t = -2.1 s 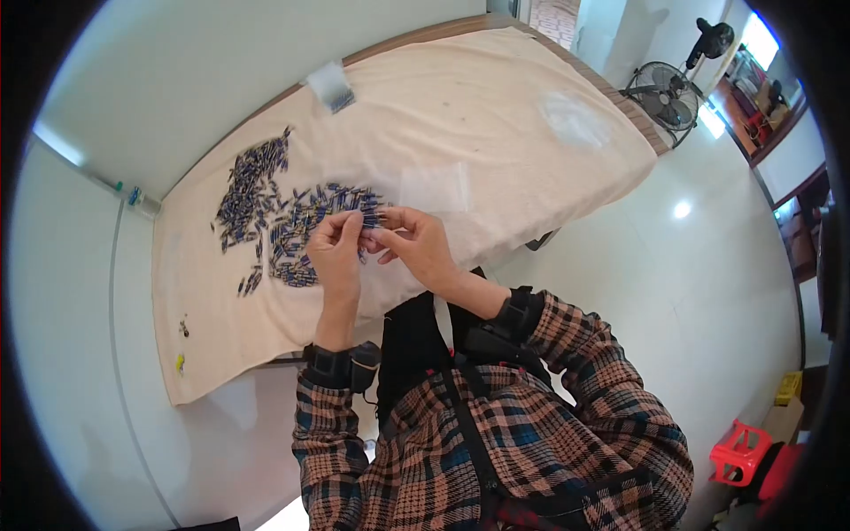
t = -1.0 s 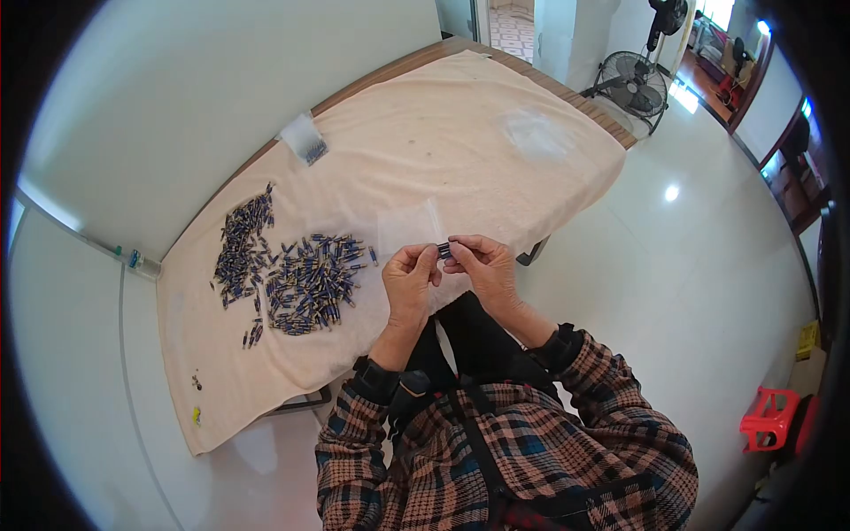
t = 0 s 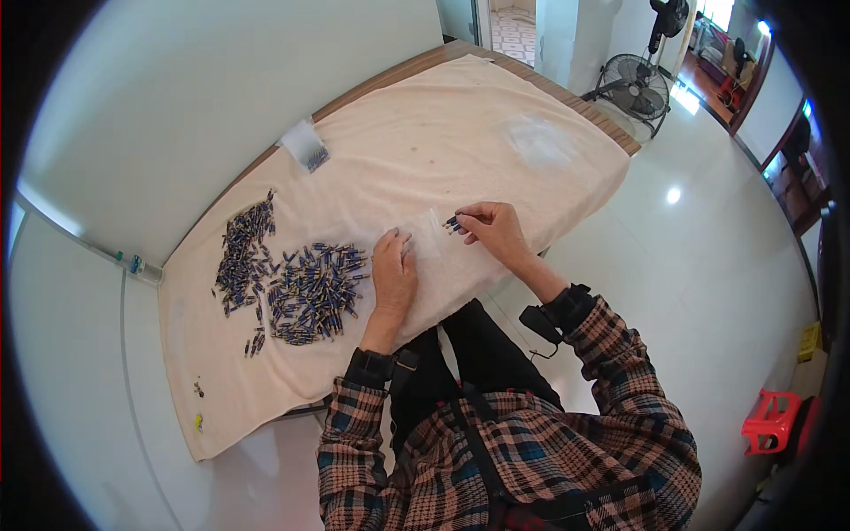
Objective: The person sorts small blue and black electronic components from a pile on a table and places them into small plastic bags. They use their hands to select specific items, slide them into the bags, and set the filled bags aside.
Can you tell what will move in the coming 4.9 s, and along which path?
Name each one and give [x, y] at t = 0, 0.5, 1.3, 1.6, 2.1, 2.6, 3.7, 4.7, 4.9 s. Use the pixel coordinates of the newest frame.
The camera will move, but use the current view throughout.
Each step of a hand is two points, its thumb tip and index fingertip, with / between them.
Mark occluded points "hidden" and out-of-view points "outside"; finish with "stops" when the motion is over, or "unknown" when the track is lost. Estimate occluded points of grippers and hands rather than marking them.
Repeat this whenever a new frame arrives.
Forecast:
bunch of blue and black components: [454, 224] [439, 232] [438, 231] [434, 229] [427, 229] stops
left hand: [406, 255]/[406, 236] [411, 254]/[408, 237] [426, 261]/[424, 243] [432, 266]/[431, 252] [431, 263]/[434, 252] [427, 266]/[435, 251] [339, 300]/[333, 280] [333, 291]/[328, 279] [338, 294]/[332, 283]
right hand: [462, 218]/[459, 215] [446, 225]/[444, 226] [451, 233]/[445, 216] [448, 231]/[443, 215] [438, 230]/[444, 220] [432, 224]/[441, 218] [427, 224]/[428, 212] [366, 296]/[365, 286] [365, 291]/[360, 282]

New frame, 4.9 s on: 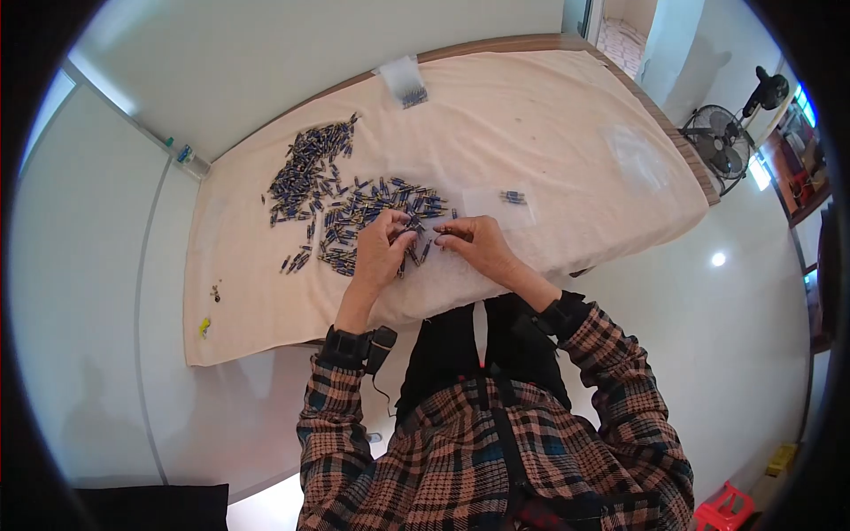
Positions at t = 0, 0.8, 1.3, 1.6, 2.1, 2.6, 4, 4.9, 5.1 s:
bunch of blue and black components: [412, 226] [442, 229] [450, 229] [445, 231] [450, 225] [444, 227] [444, 231] [458, 243] [460, 247]
left hand: [410, 235]/[408, 222] [438, 236]/[442, 227] [422, 229]/[422, 223] [442, 240]/[443, 236] [437, 230]/[439, 234] [432, 225]/[438, 224] [433, 227]/[435, 235] [452, 241]/[457, 245] [457, 242]/[463, 244]
right hand: [440, 241]/[437, 230] [447, 233]/[450, 234] [451, 229]/[450, 231] [448, 230]/[447, 231] [455, 223]/[444, 217] [449, 235]/[438, 219] [451, 232]/[446, 205] [462, 248]/[463, 239] [465, 252]/[467, 246]

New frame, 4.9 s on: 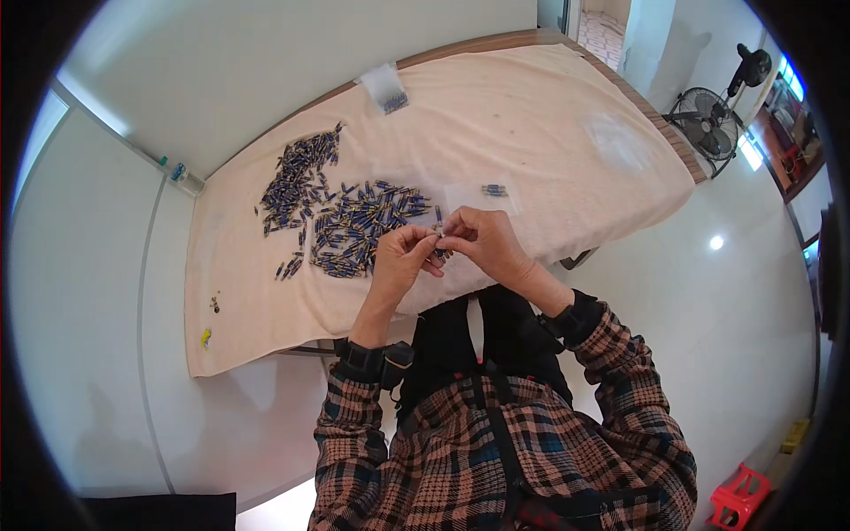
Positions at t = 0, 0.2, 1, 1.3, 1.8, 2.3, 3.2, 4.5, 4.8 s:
bunch of blue and black components: [440, 236] [442, 239] [452, 227] [461, 228] [551, 199] [528, 192] [517, 194] [502, 200] [500, 196]
left hand: [434, 234]/[439, 238] [438, 235]/[445, 237] [441, 221]/[446, 220] [445, 222]/[449, 219] [482, 212]/[481, 198] [482, 214]/[498, 195] stops
right hand: [443, 240]/[443, 231] [446, 244]/[448, 238] [460, 235]/[459, 225] [473, 230]/[469, 223] [559, 198]/[556, 195] [536, 185]/[533, 187] [525, 187]/[522, 191] [518, 201]/[516, 192] [517, 203]/[516, 193]

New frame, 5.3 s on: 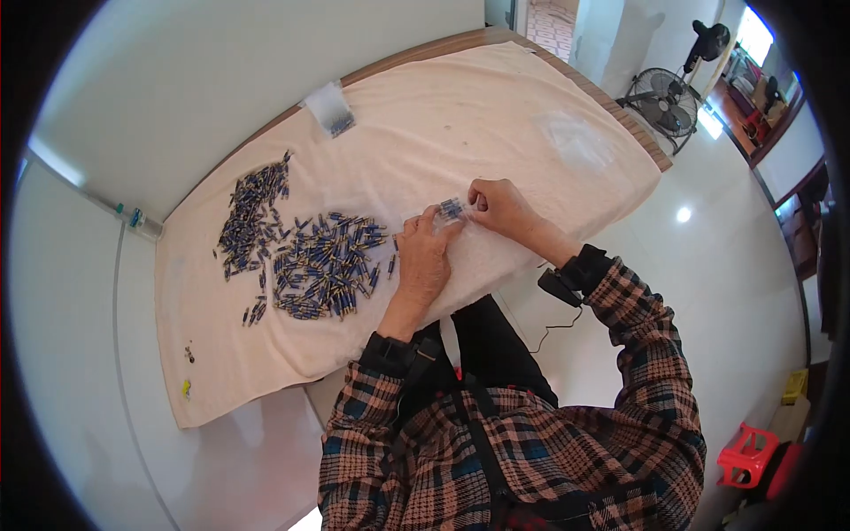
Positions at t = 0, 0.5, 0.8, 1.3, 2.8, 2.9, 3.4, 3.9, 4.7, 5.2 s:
bunch of blue and black components: hidden hidden [371, 279] [382, 275] [382, 267] [382, 268] [395, 285] [409, 262] [407, 276] [407, 265]
left hand: [440, 242]/[463, 221] [372, 272]/[371, 259] [373, 293]/[367, 279] [378, 286]/[368, 280] [379, 271]/[379, 271] [379, 272]/[379, 271] [394, 290]/[393, 290] [382, 270]/[377, 261] [399, 271]/[403, 265] [392, 263]/[396, 261]
right hand: [471, 213]/[477, 202] [477, 207]/[477, 203] [408, 261]/[402, 253] [400, 277]/[397, 274] [389, 272]/[386, 272] [391, 274]/[390, 273] [405, 288]/[404, 282] [415, 263]/[413, 263] [410, 275]/[408, 275] [410, 276]/[406, 253]

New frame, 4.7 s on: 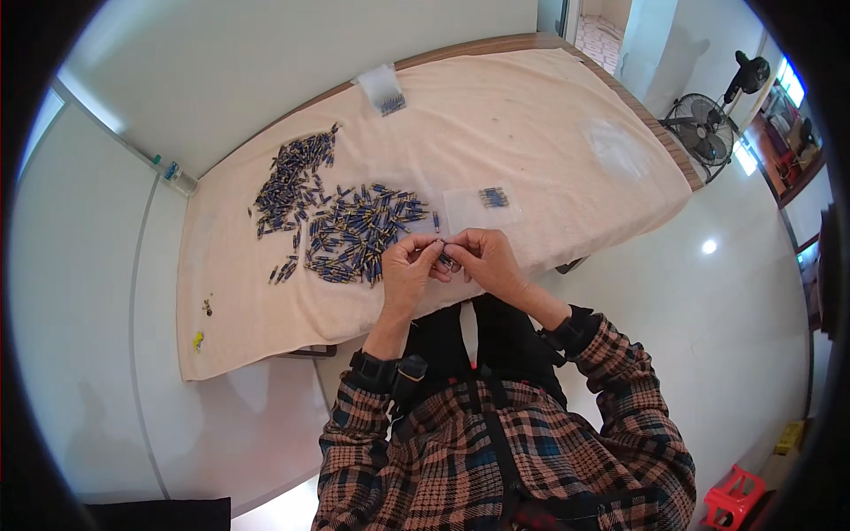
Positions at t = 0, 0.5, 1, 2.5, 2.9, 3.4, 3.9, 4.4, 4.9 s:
bunch of blue and black components: [445, 250] [447, 238] [456, 239] [548, 208] [535, 202] [537, 201] [532, 199] [517, 201] [513, 212]
left hand: [438, 243]/[443, 238] [433, 234]/[436, 233] [443, 235]/[446, 233] [523, 212]/[504, 211] [521, 210]/[500, 206] [518, 209]/[504, 207] [505, 207]/[499, 212] stops
right hand: [448, 248]/[446, 249] [449, 247]/[447, 226] [467, 238]/[460, 228] [559, 206]/[556, 206] [547, 201]/[544, 202] [548, 201]/[545, 201] [543, 198]/[540, 198] [527, 201]/[525, 202] [522, 212]/[522, 214]

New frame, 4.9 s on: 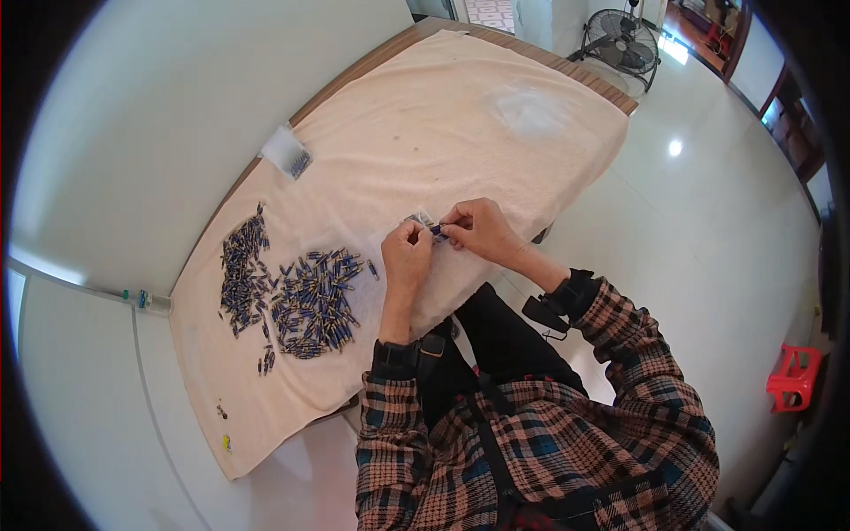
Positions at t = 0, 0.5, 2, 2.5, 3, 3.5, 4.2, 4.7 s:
small clear plastic bag: [412, 230] [413, 229] [405, 236] [406, 237] [406, 238] [405, 244] [415, 266] [420, 274]
bunch of blue and black components: [416, 219] [417, 219] [407, 224] [407, 226] [407, 227] [405, 231] [425, 249] [423, 253]
bunch of blue and black components: [424, 224] [426, 224] [412, 232] [412, 234] [412, 237] [411, 239] [416, 252] [415, 259]
bunch of blue and black components: [437, 231] [436, 233] [424, 236] [424, 238] [421, 244] [418, 248] [406, 255] [407, 266]
left hand: [424, 230]/[425, 239] [426, 233]/[425, 239] [407, 245]/[396, 222] [405, 248]/[398, 228] [401, 247]/[399, 230] [400, 248]/[396, 231] [398, 243]/[393, 244] [394, 244]/[389, 248]
right hand: [446, 228]/[448, 229] [441, 226]/[441, 228] [441, 240]/[431, 228] [441, 240]/[433, 231] [445, 244]/[435, 222] [440, 251]/[432, 219] [434, 237]/[418, 222] [427, 242]/[417, 226]

